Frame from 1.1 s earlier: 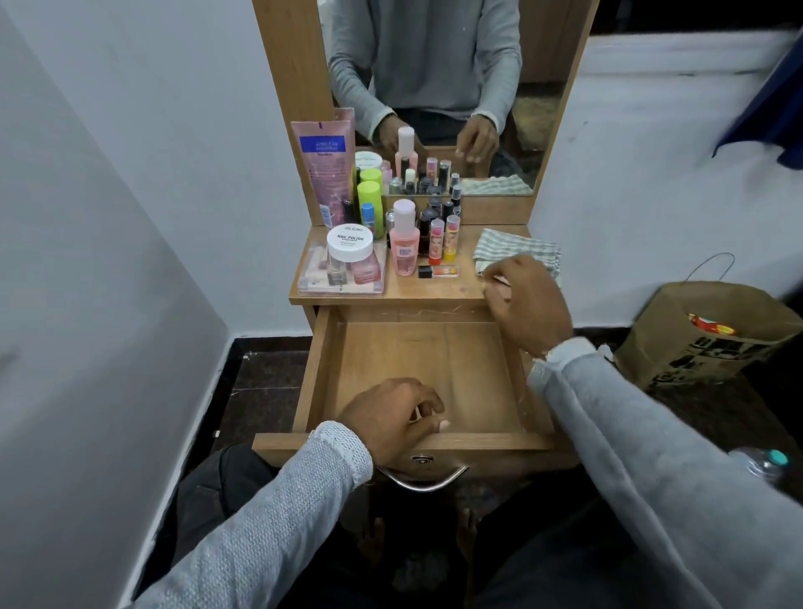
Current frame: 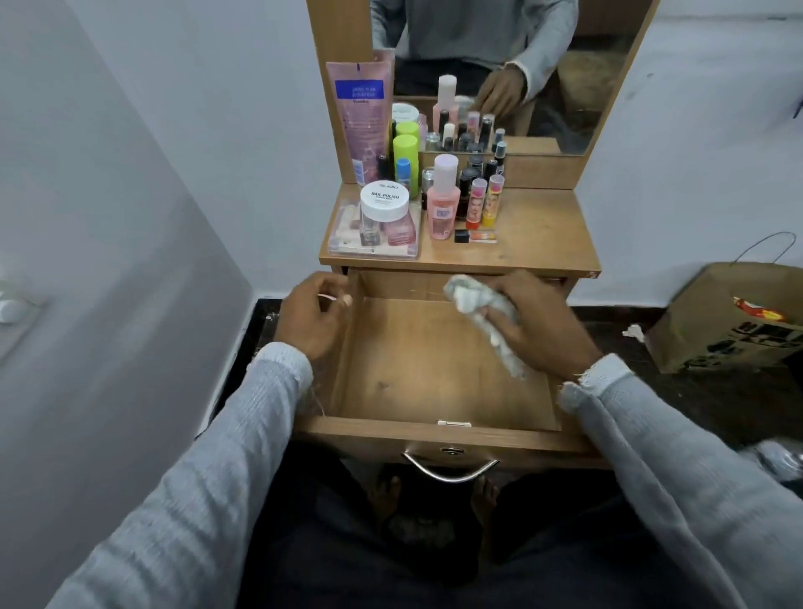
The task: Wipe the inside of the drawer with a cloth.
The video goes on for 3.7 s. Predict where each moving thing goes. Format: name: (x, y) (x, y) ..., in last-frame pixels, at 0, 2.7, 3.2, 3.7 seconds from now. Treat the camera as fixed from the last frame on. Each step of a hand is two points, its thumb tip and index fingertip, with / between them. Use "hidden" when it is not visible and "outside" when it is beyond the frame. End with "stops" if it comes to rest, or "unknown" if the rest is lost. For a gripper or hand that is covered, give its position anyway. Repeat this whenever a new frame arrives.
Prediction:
green and white checked cloth: (483, 314) (384, 409) (389, 409) (390, 325)
right hand: (481, 305)/(487, 302) (372, 406)/(349, 407) (382, 410)/(359, 408) (416, 334)/(392, 323)

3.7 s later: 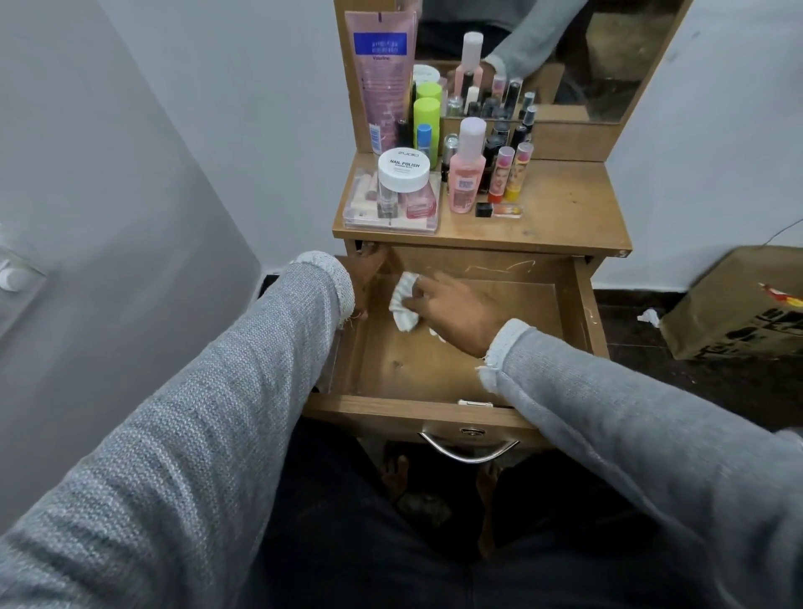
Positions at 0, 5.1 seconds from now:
green and white checked cloth: (406, 303) (435, 388)
left hand: (362, 319)/(389, 253) (394, 278)/(428, 266)
right hand: (434, 312)/(408, 301) (425, 385)/(424, 376)

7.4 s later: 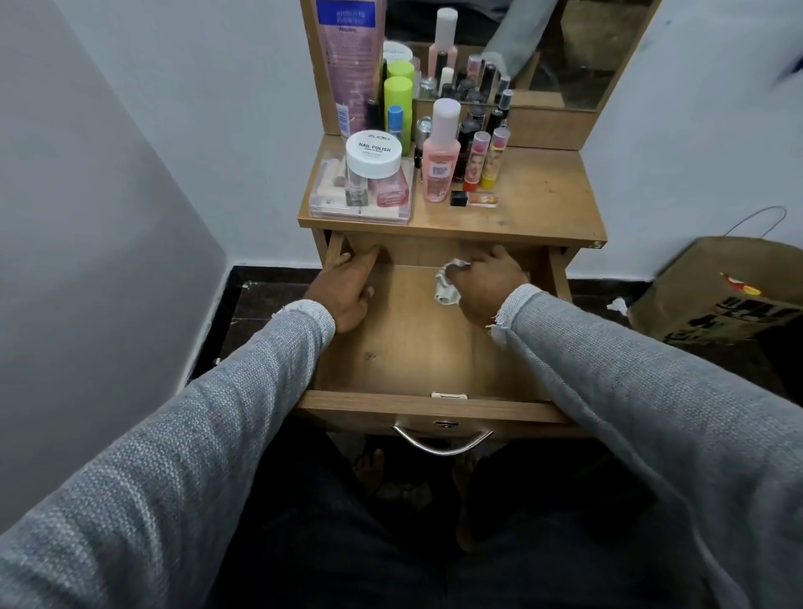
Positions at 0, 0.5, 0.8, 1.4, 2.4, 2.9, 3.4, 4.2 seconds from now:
green and white checked cloth: (448, 284) (503, 305) (510, 358) (539, 319) (549, 330) (645, 161) (594, 152) (587, 131)
left hand: (369, 286)/(379, 242) (367, 294)/(377, 248) (373, 297)/(377, 248) (377, 304)/(379, 253) (386, 298)/(394, 247) (437, 287)/(441, 232) (427, 289)/(434, 240) (419, 321)/(421, 290)
right hand: (461, 296)/(450, 273) (502, 314)/(514, 294) (516, 361)/(510, 336) (537, 320)/(528, 287) (514, 297)/(507, 287) (608, 139)/(605, 127) (546, 199)/(544, 197) (535, 189)/(544, 166)

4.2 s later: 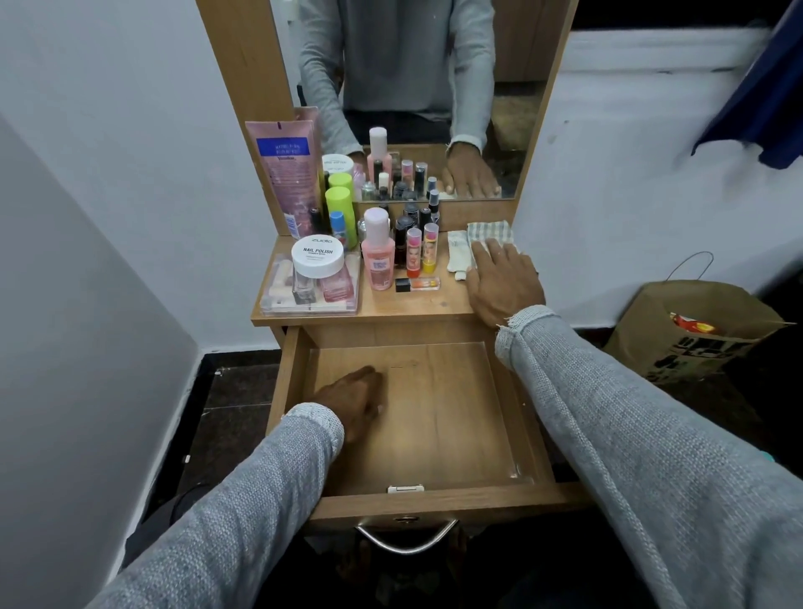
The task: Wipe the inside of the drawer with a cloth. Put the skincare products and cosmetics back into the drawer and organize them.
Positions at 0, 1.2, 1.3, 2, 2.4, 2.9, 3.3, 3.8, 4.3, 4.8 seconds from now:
white-lidded round jar: (317, 256) (317, 256) (317, 256) (317, 256) (317, 256) (317, 256) (317, 256) (317, 256) (320, 252) (334, 242)
pink bottle with pale cap: (379, 251) (379, 251) (379, 251) (379, 251) (379, 251) (379, 251) (379, 251) (379, 251) (376, 250) (378, 234)
left hand: (380, 404)/(380, 371) (373, 322)/(367, 318) (366, 321)/(360, 317) (344, 241)/(344, 235) (341, 235)/(341, 231) (320, 237)/(319, 229) (320, 240)/(320, 230) (323, 264)/(284, 215) (343, 271)/(305, 224) (358, 260)/(320, 211)
right hand: (471, 270)/(478, 247) (450, 247)/(454, 241) (448, 249)/(449, 243) (434, 188)/(434, 187) (416, 210)/(420, 208) (415, 201)/(419, 203) (417, 206)/(420, 205) (357, 218)/(372, 196) (362, 247)/(366, 207) (373, 228)/(379, 190)

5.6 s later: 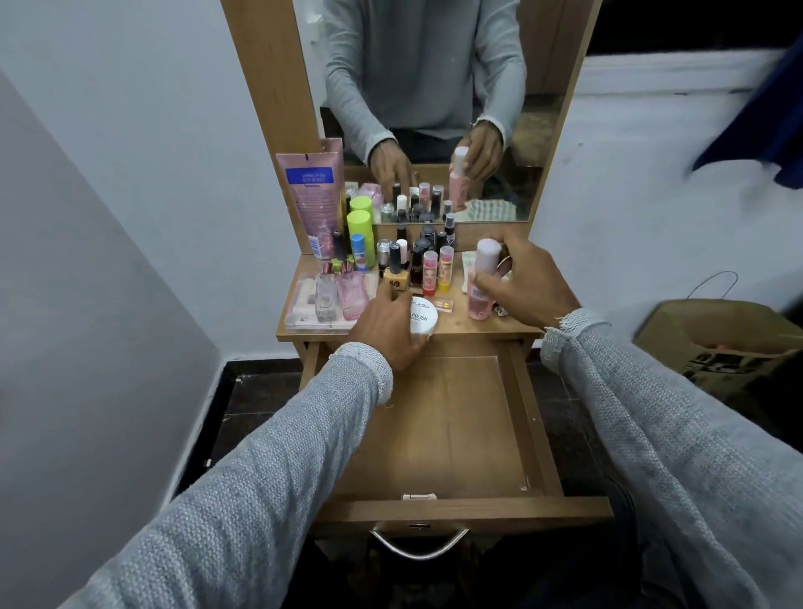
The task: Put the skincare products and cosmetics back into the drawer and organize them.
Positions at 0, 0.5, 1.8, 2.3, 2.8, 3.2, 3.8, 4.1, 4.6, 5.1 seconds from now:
pink bottle with pale cap: (483, 280) (478, 278) (447, 286) stops
yellow nail polish bottle: (395, 272) (395, 272) (377, 245) (362, 248) (366, 284) (359, 383) (369, 393) stops
dark red nail polish bottle: (418, 265) (418, 265) (418, 265) (413, 265) (404, 249) (411, 378) (413, 402) stops
left hand: (427, 335)/(410, 291) (423, 322)/(408, 281) (374, 213)/(369, 205) (358, 215)/(354, 206) (366, 254)/(360, 241) (359, 367)/(358, 354) (364, 388)/(369, 377) (374, 380)/(366, 360) (335, 234)/(332, 228) (340, 234)/(340, 229)
right hand: (475, 275)/(483, 246) (471, 284)/(483, 244) (410, 238)/(408, 230) (419, 245)/(411, 230) (417, 220)/(410, 201) (414, 364)/(408, 348) (414, 394)/(406, 384) (388, 358)/(393, 349) (392, 205)/(391, 208) (407, 223)/(394, 227)

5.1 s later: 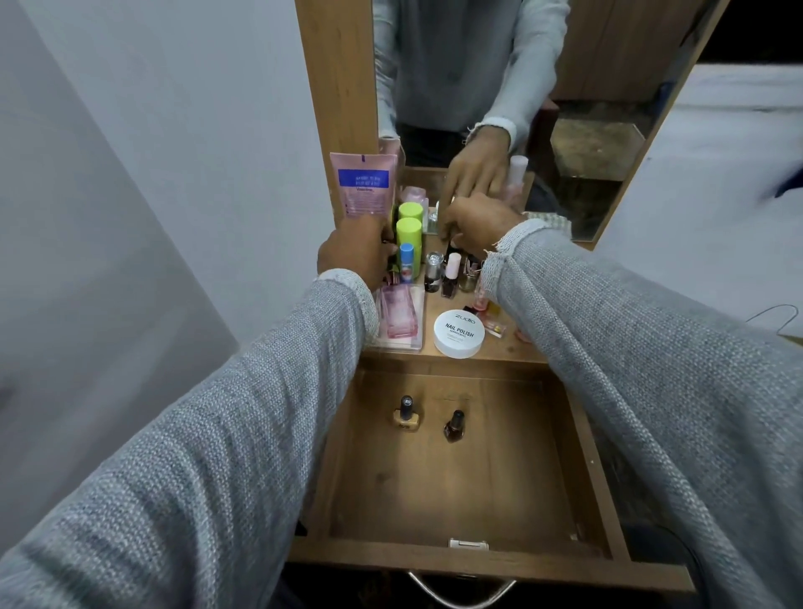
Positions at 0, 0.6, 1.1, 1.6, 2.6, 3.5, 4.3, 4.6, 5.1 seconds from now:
green nail polish bottle: hidden (399, 245) (400, 264) (411, 397) (412, 451) stops
pale blue nail polish bottle: hidden (453, 224) (476, 249) (495, 413) (488, 429) stops
red lip balm tube with pink cap: (481, 301) (481, 301) (481, 301) (481, 301) (481, 301) (481, 301) (483, 289) (463, 284) (461, 277)
left hand: (388, 243)/(387, 237) (398, 213)/(395, 203) (398, 236)/(395, 222) (414, 373)/(414, 362) (420, 444)/(420, 423) (413, 321)/(407, 302) (481, 280)/(479, 270) (455, 276)/(460, 267) (468, 279)/(463, 259)
right hand: (461, 235)/(445, 238) (472, 199)/(458, 198) (500, 216)/(485, 209) (511, 397)/(506, 407) (484, 404)/(488, 390) (515, 277)/(510, 272) (535, 213)/(539, 246) (519, 219)/(523, 235) (498, 252)/(495, 244)

